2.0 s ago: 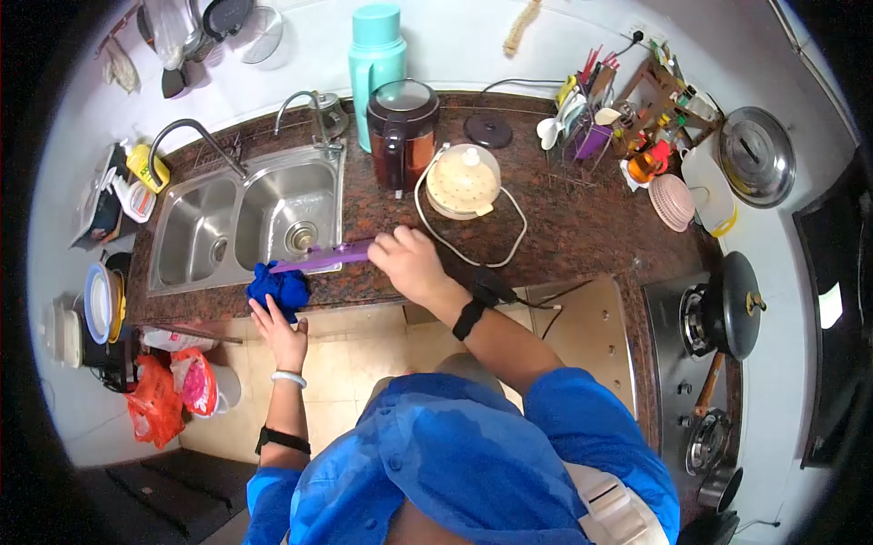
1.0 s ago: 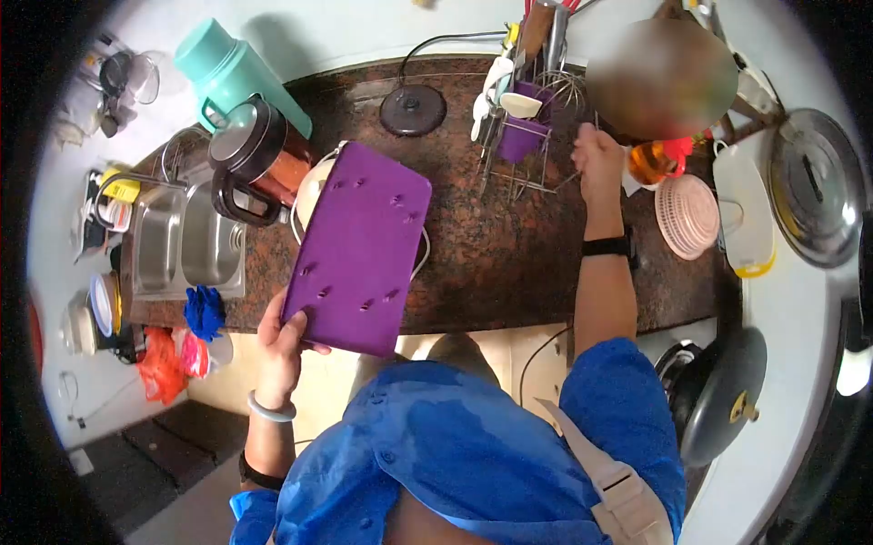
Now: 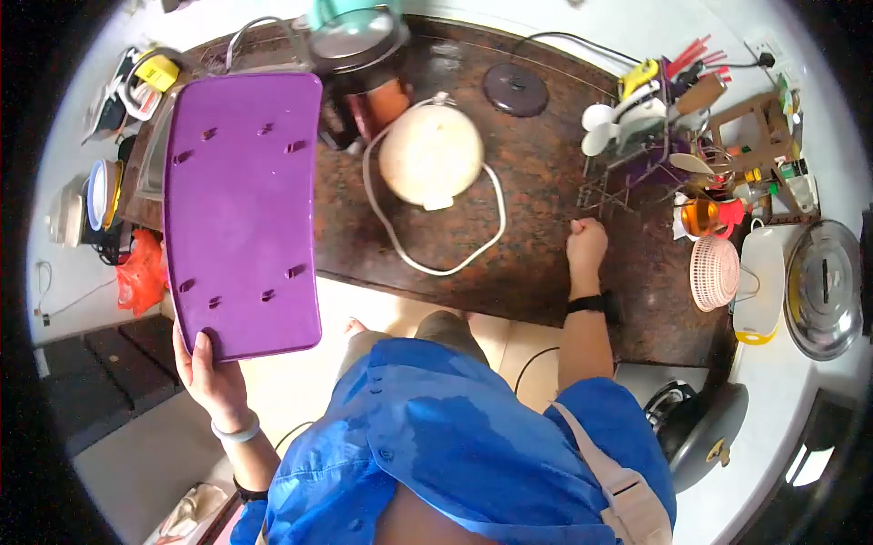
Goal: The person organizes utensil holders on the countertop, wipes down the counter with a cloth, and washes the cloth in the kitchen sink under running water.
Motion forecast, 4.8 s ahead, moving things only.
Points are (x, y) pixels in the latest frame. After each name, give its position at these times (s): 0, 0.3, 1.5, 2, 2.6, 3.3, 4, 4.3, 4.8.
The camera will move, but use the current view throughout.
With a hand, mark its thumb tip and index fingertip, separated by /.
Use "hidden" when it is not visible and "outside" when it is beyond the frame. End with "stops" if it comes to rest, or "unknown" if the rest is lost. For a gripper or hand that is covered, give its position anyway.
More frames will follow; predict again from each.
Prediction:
purple plastic drip tray: (243, 214) (144, 287) (143, 227) (157, 214) (111, 331) (98, 298) (84, 232) (82, 239) (71, 256)
blue cleaning cloth: (218, 227) (218, 227) (549, 157) (536, 230) (237, 232) (251, 171) (155, 198) (149, 170) (154, 154)
left hand: (199, 337)/(187, 302) (139, 371)/(131, 349) (131, 315)/(126, 295) (137, 300)/(135, 280) (119, 389)/(116, 375) (95, 336)/(95, 332) (77, 266)/(79, 261) (77, 274)/(79, 267) (70, 288)/(72, 283)
right hand: (572, 222)/(579, 226) (456, 259)/(466, 264) (546, 170)/(560, 140) (525, 266)/(520, 232) (236, 267)/(224, 243) (251, 174)/(251, 155) (165, 214)/(153, 206) (149, 171)/(152, 164) (155, 172)/(157, 163)

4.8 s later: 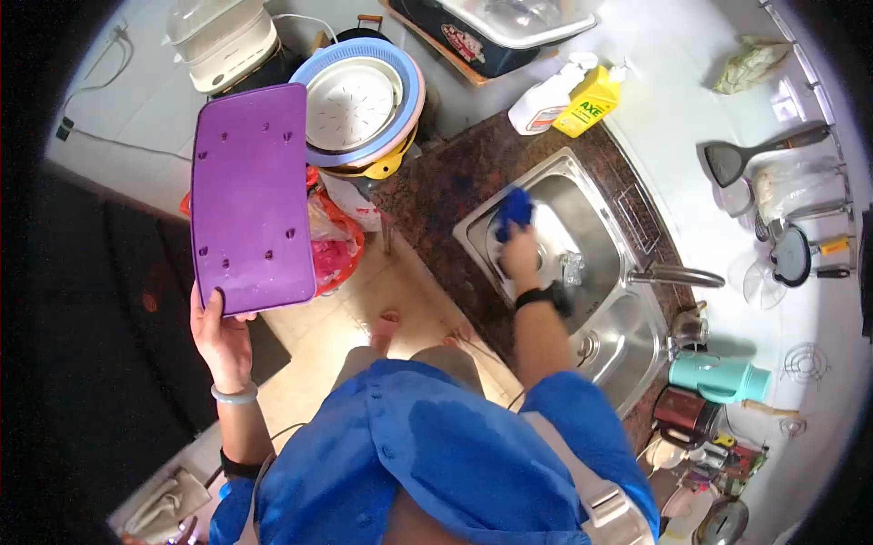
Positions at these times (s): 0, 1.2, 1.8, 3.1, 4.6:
purple plastic drip tray: (251, 199) (501, 261) (644, 474) (656, 486) (674, 463)
blue cleaning cloth: (514, 213) (456, 176) stops
wire utensil rack with purple cups and utensils: (698, 467) (698, 467) (698, 467) (698, 467) (672, 510)
left hand: (215, 291)/(214, 264) (420, 310)/(432, 277) (611, 505)/(623, 491) (667, 497)/(670, 489) (671, 475)/(685, 469)
right hand: (509, 246)/(510, 228) (590, 343)/(592, 330) outside/(594, 542) (696, 498)/(700, 496) (663, 538)/(663, 536)

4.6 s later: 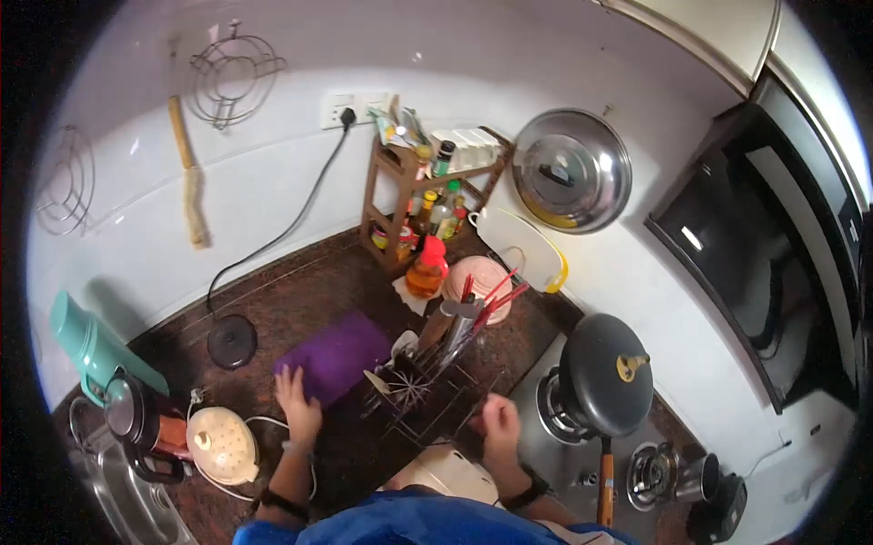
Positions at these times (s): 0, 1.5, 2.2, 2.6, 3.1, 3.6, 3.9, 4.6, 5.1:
wire utensil rack with purple cups and utensils: (426, 371) (319, 305) (316, 313) (319, 319) (321, 320) (316, 320) (312, 318) (296, 311) (290, 313)
left hand: (313, 402)/(302, 372) (285, 344)/(257, 321) (281, 355)/(253, 332) (284, 356)/(252, 332) (284, 356)/(253, 335) (281, 353)/(249, 334) (280, 354)/(247, 336) (269, 337)/(242, 319) (356, 396)/(344, 370)
right hand: (489, 403)/(494, 391) (393, 281)/(393, 298) (386, 292)/(390, 314) (379, 294)/(387, 313) (369, 303)/(384, 322) (359, 294)/(376, 309) (357, 288)/(375, 303) (373, 338)/(361, 317) (362, 336)/(359, 333)

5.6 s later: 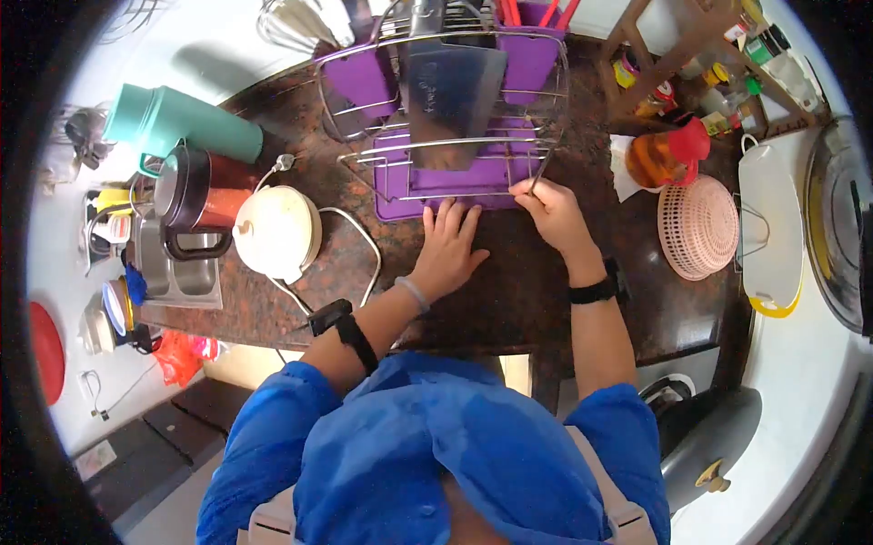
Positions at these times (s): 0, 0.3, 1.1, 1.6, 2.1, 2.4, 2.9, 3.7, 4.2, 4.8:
purple plastic drip tray: (453, 172) (451, 171) (433, 174) (436, 175) (437, 175) (437, 175) (436, 175) (436, 175) (441, 177) (446, 173)
wire utensil rack with purple cups and utensils: (443, 95) (453, 104) (463, 100) (459, 97) (455, 106) (457, 104) (460, 99) (471, 104) (490, 102) (484, 103)
left hand: (484, 253)/(478, 207) (482, 252)/(473, 207) (478, 254)/(463, 208) (480, 253)/(464, 209) (478, 252)/(466, 208) (479, 252)/(467, 207) (477, 252)/(465, 205) (479, 253)/(466, 207) (463, 269)/(458, 233) (398, 182)/(407, 193)
right hand: (520, 195)/(520, 190) (515, 200)/(514, 194) (509, 196)/(510, 184) (511, 184)/(512, 160) (510, 188)/(508, 175) (509, 191)/(508, 181) (509, 191)/(509, 182) (510, 195)/(511, 188) (521, 192)/(522, 181) (521, 181)/(522, 169)

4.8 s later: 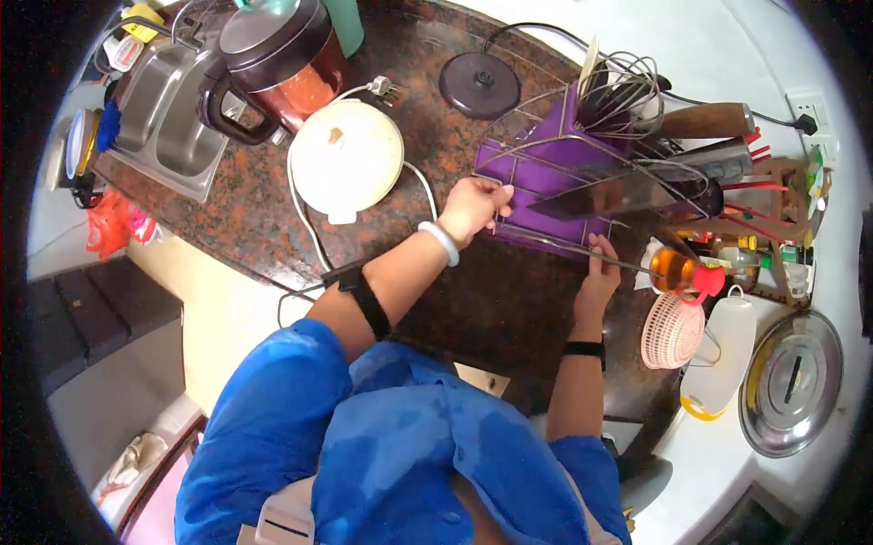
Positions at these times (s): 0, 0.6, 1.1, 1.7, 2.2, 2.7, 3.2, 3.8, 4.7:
left hand: (512, 190)/(507, 202) (539, 199)/(536, 163) (500, 205)/(510, 216) (435, 280)/(446, 271) (512, 202)/(514, 199) (424, 261)/(435, 238) (512, 208)/(505, 197) (540, 186)/(536, 204) (319, 285)/(316, 298)
right hand: (598, 246)/(600, 236) (598, 246)/(598, 236) (598, 244)/(598, 233) (601, 243)/(601, 232) (602, 245)/(598, 235) (602, 244)/(610, 230) (588, 273)/(609, 266) (584, 270)/(599, 262) (416, 297)/(415, 295)

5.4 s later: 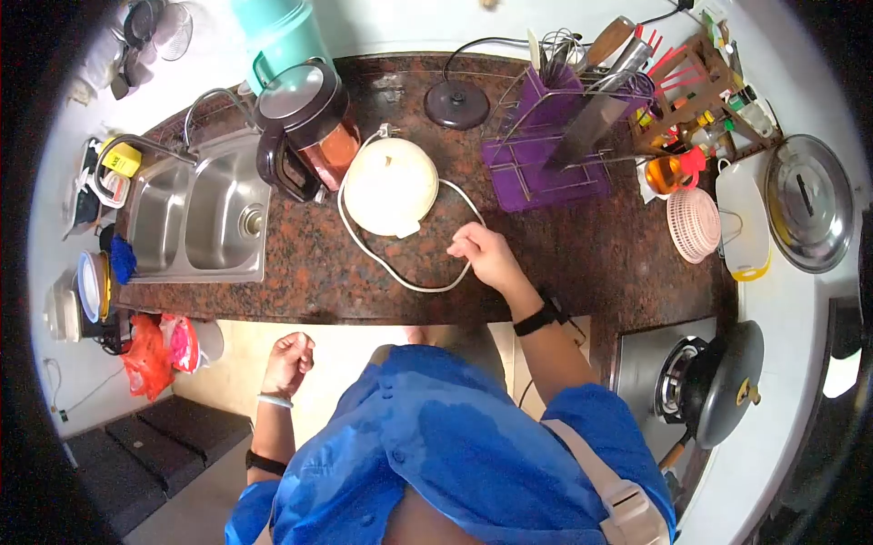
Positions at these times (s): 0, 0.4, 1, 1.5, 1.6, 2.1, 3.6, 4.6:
purple plastic drip tray: (546, 172) (546, 172) (546, 172) (546, 172) (546, 172) (550, 176) (606, 169) (569, 129)
wire utensil rack with purple cups and utensils: (570, 120) (570, 120) (570, 120) (570, 120) (570, 120) (568, 119) (629, 140) (603, 102)
left hand: (302, 333)/(310, 347) (321, 362)/(336, 362) (350, 421)/(375, 405) (336, 425)/(359, 411) (338, 415)/(361, 404) (352, 404)/(371, 395) (346, 323)/(362, 325) (429, 297)/(436, 299)
right hand: (464, 232)/(463, 233) (480, 222)/(477, 222) (498, 167)/(505, 158) (492, 192)/(487, 184) (500, 213)/(492, 209) (521, 189)/(523, 184) (640, 209)/(667, 199) (639, 149)/(650, 144)

